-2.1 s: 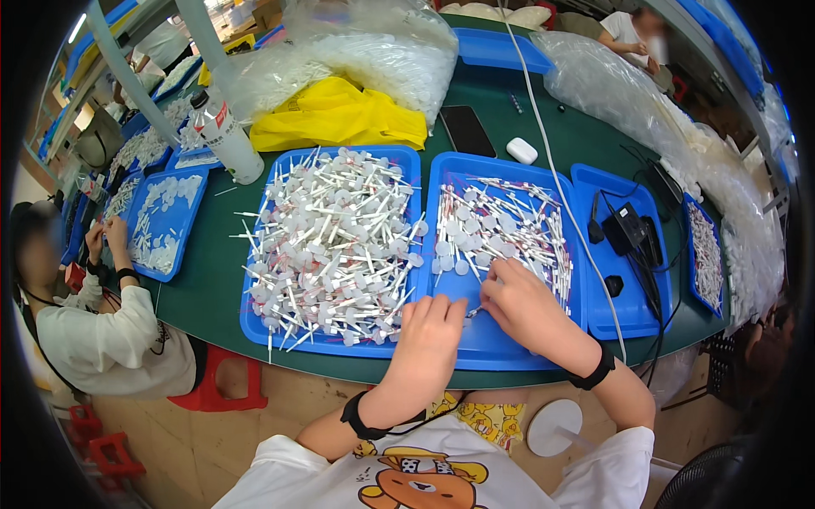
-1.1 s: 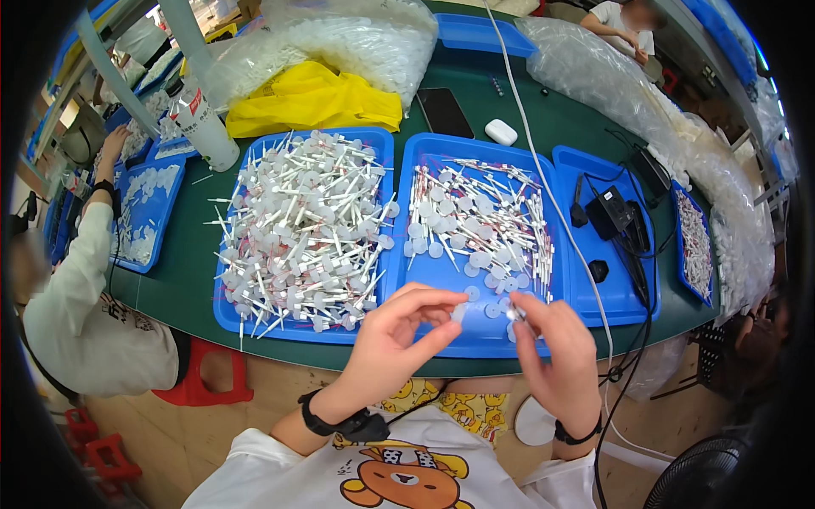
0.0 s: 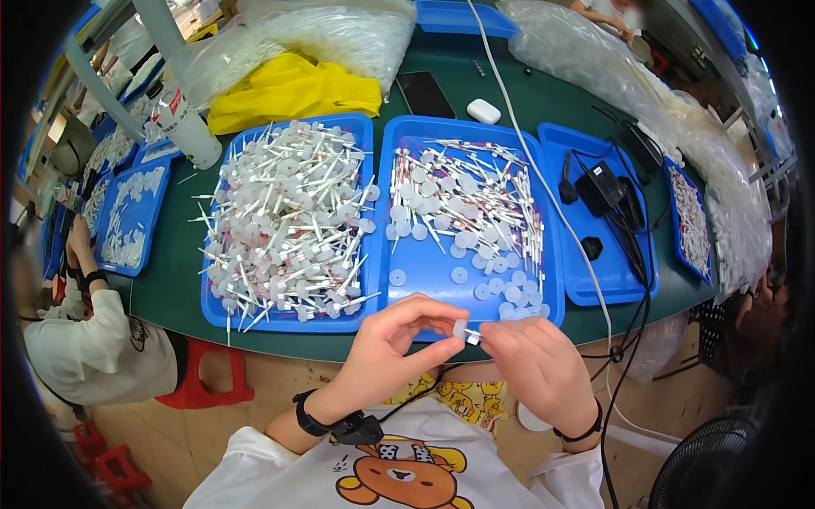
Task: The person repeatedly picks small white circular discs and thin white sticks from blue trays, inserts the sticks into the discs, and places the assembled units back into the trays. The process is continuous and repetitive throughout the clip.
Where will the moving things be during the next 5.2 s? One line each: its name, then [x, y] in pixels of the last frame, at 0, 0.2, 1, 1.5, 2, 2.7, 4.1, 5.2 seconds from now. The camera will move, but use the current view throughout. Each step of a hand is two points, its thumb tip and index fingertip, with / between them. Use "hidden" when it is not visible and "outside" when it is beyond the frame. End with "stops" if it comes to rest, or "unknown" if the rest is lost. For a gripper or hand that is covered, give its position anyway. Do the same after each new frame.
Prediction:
small white disc: [460, 328] [456, 327] [452, 370] [349, 308] hidden hidden hidden hidden
thin white stick: [474, 337] [469, 334] [464, 369] [386, 306] hidden hidden hidden hidden
small white disc: [397, 277] [397, 277] [397, 277] [397, 277] [397, 277] hidden [378, 296] [404, 320]
left hand: [454, 350]/[464, 313] [450, 345]/[460, 310] [441, 377]/[459, 352] [344, 319]/[337, 291] [227, 251]/[215, 244] [412, 308]/[431, 264] [378, 312]/[373, 281] [396, 337]/[398, 302]
right hand: [491, 362]/[479, 329] [490, 361]/[487, 329] [468, 370]/[449, 378] [474, 344]/[471, 325] [469, 362]/[461, 356] [448, 215]/[453, 205] [433, 292]/[442, 282] [441, 356]/[417, 318]

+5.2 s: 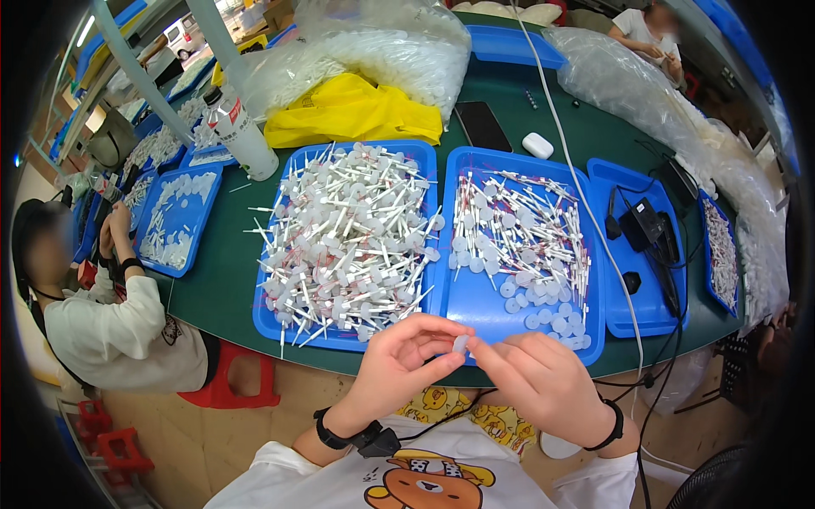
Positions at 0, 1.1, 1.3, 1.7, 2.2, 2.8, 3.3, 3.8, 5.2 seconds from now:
small white disc: [461, 345] [468, 378] [440, 355] hidden hidden hidden hidden hidden hidden
thin white stick: hidden [479, 374] [459, 354] hidden hidden hidden hidden hidden hidden
small white disc: hidden hidden hidden hidden hidden hidden hidden [461, 320] [439, 326]
left hand: [455, 360]/[460, 328] [467, 388]/[468, 367] [432, 361]/[424, 341] [269, 244]/[254, 227] [259, 293]/[261, 283] [424, 340]/[430, 320] [481, 311]/[483, 284] [465, 328]/[459, 311] [432, 344]/[433, 307]
right hand: [495, 379]/[480, 344] [485, 371]/[470, 376] [480, 361]/[469, 351] [500, 358]/[494, 344] [520, 345]/[514, 335] [517, 261]/[519, 252] [489, 257]/[493, 248] [499, 240]/[502, 239] [516, 357]/[508, 331]

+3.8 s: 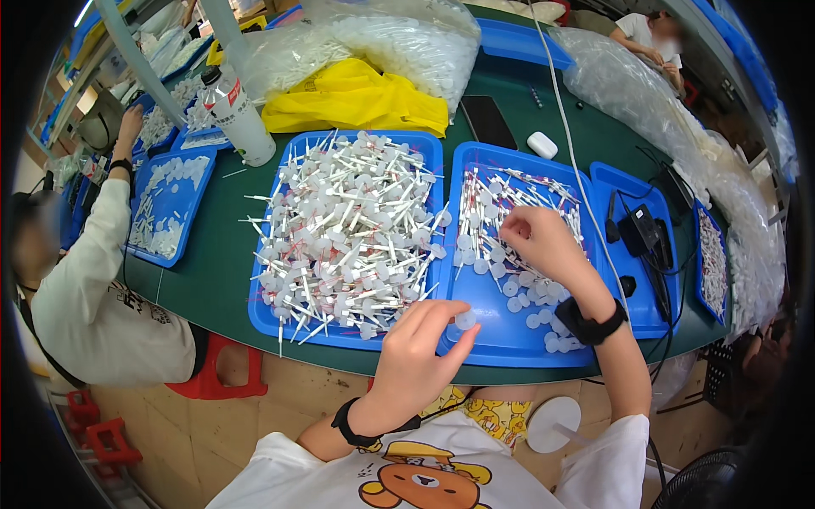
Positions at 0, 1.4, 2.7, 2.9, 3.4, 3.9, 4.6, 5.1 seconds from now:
small white disc: [465, 319] [447, 326] [481, 378] [486, 383] [492, 360] [464, 334] hidden hidden
thin white stick: hidden [504, 342] [498, 375] [501, 382] [506, 363] [485, 337] hidden hidden
left hand: [468, 327]/[464, 310] [440, 345]/[441, 307] [478, 388]/[480, 370] [482, 392]/[484, 374] [487, 372]/[490, 351] [473, 349]/[474, 325] [518, 288]/[519, 271] [501, 292]/[509, 275]
right hand: [500, 238]/[503, 237] [522, 358]/[517, 333] [507, 389]/[505, 374] [507, 388]/[495, 384] [510, 370]/[498, 365] [537, 314]/[543, 299] [561, 272]/[566, 268] [566, 338]/[566, 307]

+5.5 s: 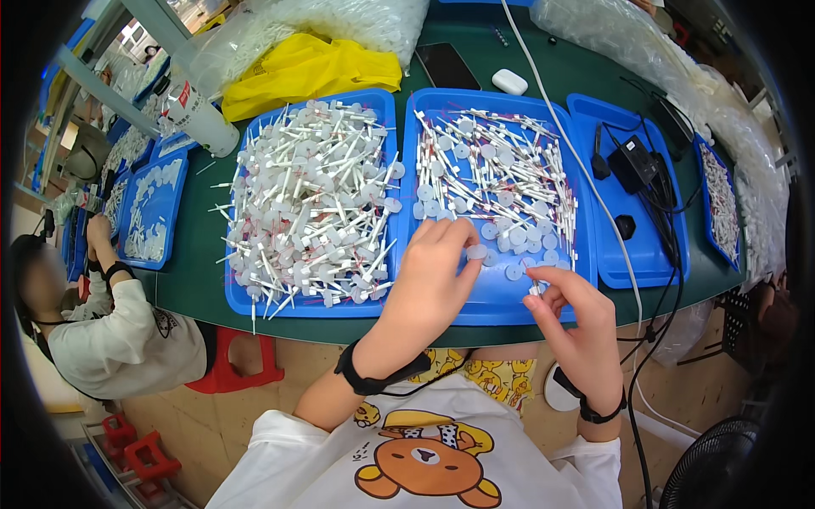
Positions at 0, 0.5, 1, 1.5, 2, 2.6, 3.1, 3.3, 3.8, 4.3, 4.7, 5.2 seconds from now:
small white disc: [476, 252] [467, 282] [463, 284] [462, 300] [475, 332] [486, 354] [475, 315] [445, 284] hidden hidden hidden [455, 262]
thin white stick: [536, 290] hidden hidden hidden [493, 345] [497, 349] [490, 314] [463, 292] hidden hidden hidden [474, 279]
small white disc: hidden hidden hidden hidden hidden hidden hidden hidden hidden [471, 297] [477, 298] [474, 322]
left hand: [474, 256]/[471, 241] [455, 285]/[485, 259] [458, 295]/[474, 270] [455, 317]/[464, 273] [465, 353]/[475, 314] [477, 372]/[484, 345] [462, 328]/[469, 307] [430, 296]/[450, 277] [471, 276]/[477, 253] [476, 317]/[477, 278] [473, 318]/[481, 284] [467, 345]/[480, 302]
right hand: [534, 301]/[531, 274] [514, 308]/[497, 282] [510, 326]/[488, 291] [505, 334]/[491, 305] [498, 362]/[497, 328] [489, 360]/[487, 369] [504, 307]/[504, 313] [522, 264]/[522, 251] [526, 245]/[516, 230] [523, 333]/[504, 295] [515, 346]/[496, 311] [517, 355]/[502, 316]

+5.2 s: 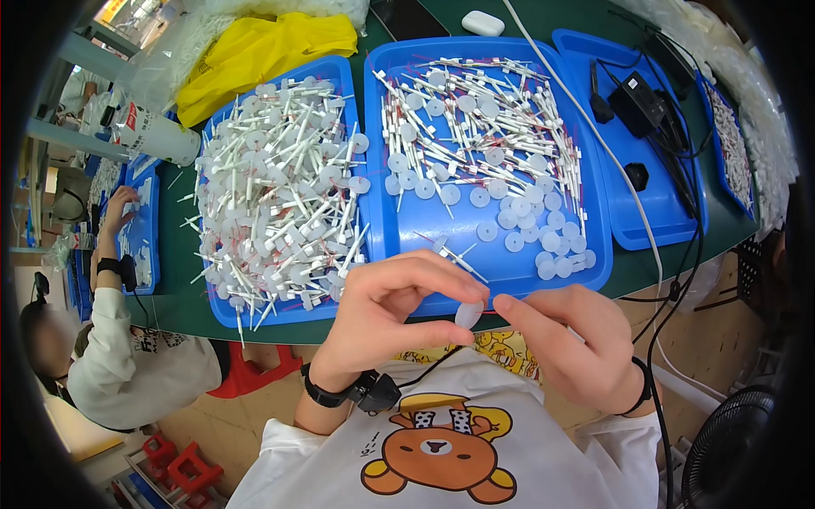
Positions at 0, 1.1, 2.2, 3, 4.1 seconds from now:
small white disc: [469, 314] [476, 316] hidden [464, 227] [464, 227]
thin white stick: hidden [497, 314] [469, 252] stops
small white disc: hidden hidden hidden [447, 216] [485, 306]
thin white stick: hidden hidden hidden [544, 185] [566, 313]
left hand: [463, 342]/[473, 293] [475, 345]/[476, 306] [456, 223]/[458, 195] [438, 235]/[443, 214] [481, 323]/[492, 277]
right hand: [524, 345]/[500, 307] [506, 330]/[509, 302] [474, 174]/[473, 166] [547, 197]/[552, 185] [545, 322]/[566, 300]

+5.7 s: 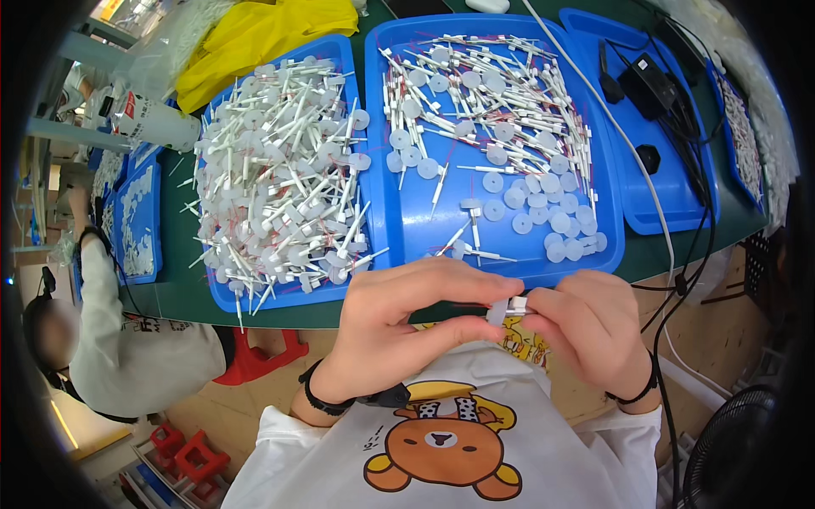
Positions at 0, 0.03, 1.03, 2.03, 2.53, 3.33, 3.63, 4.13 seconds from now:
thin white stick: [520, 307] [520, 308] [481, 236] hidden hidden hidden hidden hidden
small white disc: hidden hidden hidden [506, 292] [516, 301] [516, 336] [513, 344] [505, 353]
thin white stick: hidden hidden hidden [623, 316] [608, 318] [533, 330] [525, 338] [518, 348]
left hand: [491, 336]/[501, 291] [490, 337]/[502, 292] [462, 248]/[464, 221] [506, 312]/[519, 268] [516, 338]/[510, 278] [514, 358]/[519, 325] [507, 362]/[509, 332] [497, 375]/[509, 342]
right hand: [511, 323]/[525, 297] [510, 325]/[524, 299] [513, 164]/[513, 160] [584, 320]/[586, 289] [545, 323]/[566, 299] [521, 351]/[543, 322] [522, 355]/[520, 337] [516, 365]/[515, 348]

